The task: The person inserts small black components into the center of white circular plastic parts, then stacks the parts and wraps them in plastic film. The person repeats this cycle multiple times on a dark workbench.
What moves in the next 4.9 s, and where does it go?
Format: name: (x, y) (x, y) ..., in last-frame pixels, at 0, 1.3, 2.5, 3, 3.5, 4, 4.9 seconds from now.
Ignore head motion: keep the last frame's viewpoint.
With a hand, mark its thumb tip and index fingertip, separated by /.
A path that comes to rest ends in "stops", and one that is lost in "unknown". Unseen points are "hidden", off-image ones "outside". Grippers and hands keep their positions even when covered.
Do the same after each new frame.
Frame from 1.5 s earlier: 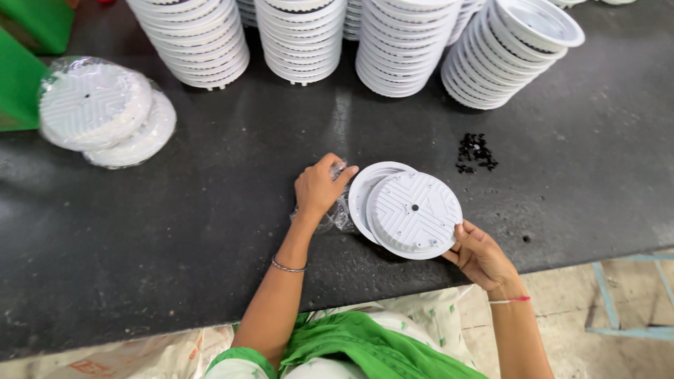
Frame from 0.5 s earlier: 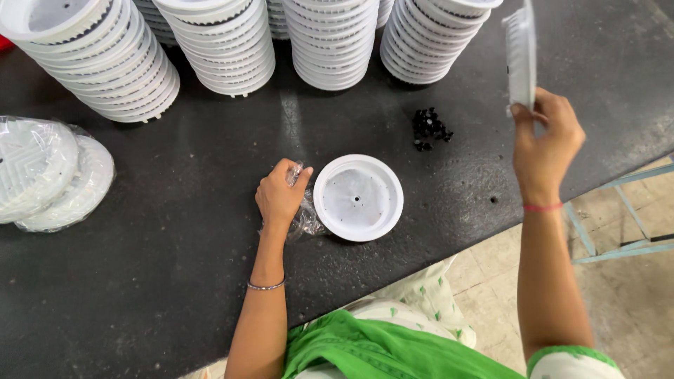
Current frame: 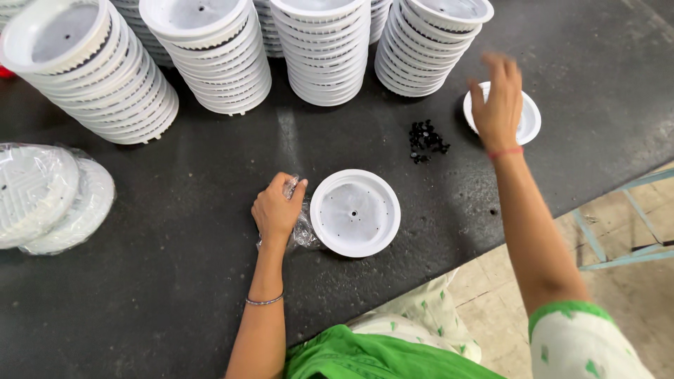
white round plastic housing: (503, 114) (503, 114) (503, 114) (504, 113) (440, 90) (409, 115) (409, 115)
white round plastic housing: (355, 213) (355, 213) (355, 213) (355, 213) (355, 213) (355, 213) (376, 182)
tall stack of white housings: (427, 44) (412, 55) outside (422, 32) (422, 32) hidden hidden
right hand: (474, 87)/(482, 65) (449, 39)/(453, 26) (429, 14)/(430, 23) (456, 93)/(469, 82) (424, 110)/(424, 106) (412, 149)/(408, 142) (423, 195)/(407, 191)

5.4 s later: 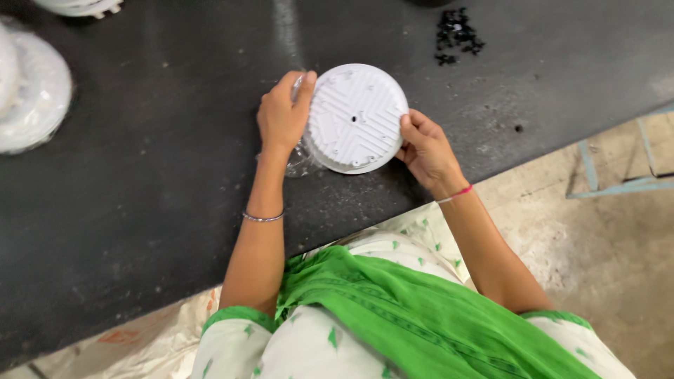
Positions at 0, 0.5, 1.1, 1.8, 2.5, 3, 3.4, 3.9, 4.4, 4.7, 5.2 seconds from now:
small black plug: hidden (456, 59) (420, 61) (356, 114) (355, 114) (355, 115) (356, 113) (357, 113) (357, 114) (359, 113) (359, 119)
right hand: (404, 116)/(390, 114) (457, 63)/(461, 48) (420, 67)/(422, 56) (361, 119)/(356, 106) (361, 120)/(355, 106) (360, 120)/(355, 107) (361, 121)/(355, 107) (362, 114)/(344, 59) (359, 116)/(335, 66) (364, 98)/(360, 51) (403, 96)/(389, 96)

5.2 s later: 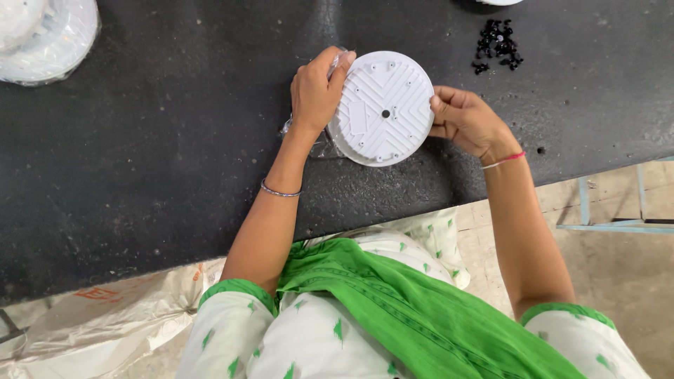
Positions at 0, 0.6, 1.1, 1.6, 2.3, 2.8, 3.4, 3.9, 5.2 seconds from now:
white round plastic housing: (381, 108) outside outside outside stops
clear plastic bag: (321, 145) (346, 119) (345, 118) (343, 106) (381, 99) (384, 125) (377, 130) (516, 153) hidden
pair of white ribbed housings: (17, 21) (17, 21) (17, 21) (17, 21) (17, 21) outside (106, 8) (272, 90) (366, 112)
clear plastic bag: (17, 21) (17, 21) (17, 21) (17, 21) (17, 21) outside (104, 5) (273, 80) (366, 106)
left hand: (350, 54)/(345, 60) (343, 51)/(341, 61) (343, 49)/(341, 62) (325, 41)/(323, 50) (324, 46)/(310, 40) outside outside (224, 66)/(185, 33) (309, 122)/(302, 113)
right hand: (434, 98)/(419, 96) outside (467, 10)/outside (421, 11)/outside (402, 111)/(385, 92) (400, 124)/(386, 115) (394, 129)/(379, 117) (535, 162)/(541, 155) (424, 172)/(425, 162)

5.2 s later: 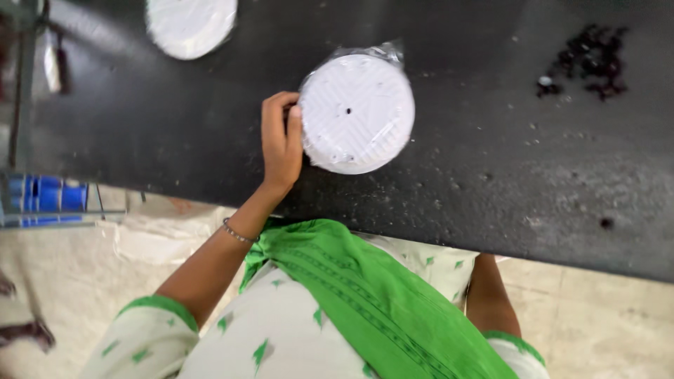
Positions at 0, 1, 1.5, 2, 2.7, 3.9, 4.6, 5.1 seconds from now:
pair of white ribbed housings: (356, 113) (358, 110) (361, 108) (358, 108) (316, 111) (333, 141) (335, 137) (333, 130)
clear plastic bag: (358, 106) (361, 104) (361, 103) (360, 102) (320, 104) (343, 134) (354, 134) (353, 127)
left hand: (294, 109)/(295, 99) (298, 106)/(298, 96) (275, 98)/(282, 88) (309, 139)/(307, 116) (303, 133)/(293, 85) (326, 136)/(328, 102) (301, 130)/(295, 130) (322, 169)/(317, 145)
right hand: (472, 201)/(479, 191) (490, 207)/(495, 195) (628, 309)/(649, 304) (451, 108)/(465, 82) (372, 129)/(399, 86) (362, 152)/(370, 119) (398, 145)/(400, 146) (361, 167)/(376, 140)

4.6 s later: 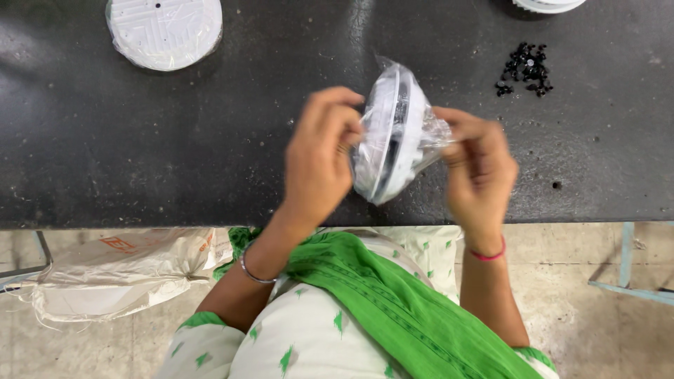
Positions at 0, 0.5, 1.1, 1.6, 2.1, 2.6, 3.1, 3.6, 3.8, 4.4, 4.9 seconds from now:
pair of white ribbed housings: (391, 134) (400, 126) (399, 118) (348, 145) (368, 155) (367, 155) (393, 136) (403, 129) (404, 129) (396, 125) (396, 125)
clear plastic bag: (400, 132) (407, 124) (403, 117) (388, 135) (401, 142) (377, 153) (323, 124) (330, 139) (324, 141) (319, 127) (323, 131)
left hand: (361, 130)/(359, 130) (390, 162)/(386, 141) (363, 128)/(362, 124) (342, 102)/(336, 96) (412, 143)/(411, 136) (313, 108)/(298, 91) (273, 93)/(278, 98) (343, 119)/(326, 85) (333, 118)/(323, 105) (340, 74)/(338, 81) (357, 69)/(335, 85)
right hand: (441, 137)/(444, 138) (419, 157)/(432, 133) (435, 138)/(434, 137) (469, 126)/(466, 127) (439, 163)/(454, 104) (433, 153)/(432, 141) (448, 138)/(442, 138) (457, 133)/(450, 137) (457, 132)/(450, 137) (499, 117)/(501, 112) (510, 93)/(517, 83)

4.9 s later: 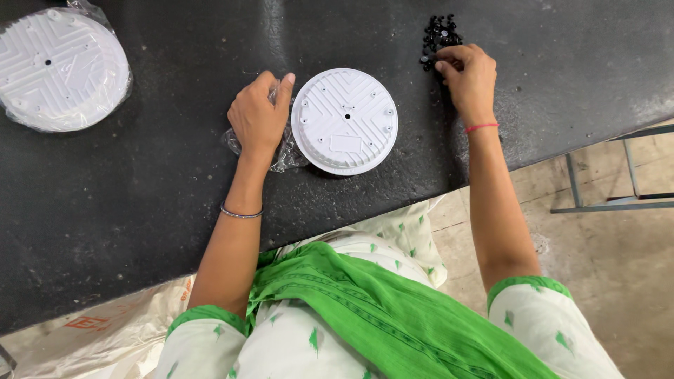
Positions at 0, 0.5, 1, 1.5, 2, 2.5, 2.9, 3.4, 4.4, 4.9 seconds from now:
small black plug: (436, 61) (402, 65) (349, 114) (350, 113) stops
left hand: (292, 76)/(274, 97) (298, 78)/(282, 87) (300, 76)/(284, 87) (301, 77)/(285, 87) (300, 80)/(285, 88) (299, 80)/(285, 88) (299, 79)/(285, 88) (299, 79)/(285, 88) (304, 93)/(290, 88) (305, 101)/(289, 85)
right hand: (439, 64)/(442, 53) (409, 70)/(408, 59) (355, 117)/(348, 107) (361, 106)/(356, 97) (351, 101)/(349, 92) (354, 119)/(347, 106) (356, 116)/(348, 105) (352, 118)/(345, 107) (358, 108)/(347, 63) (360, 116)/(336, 64)

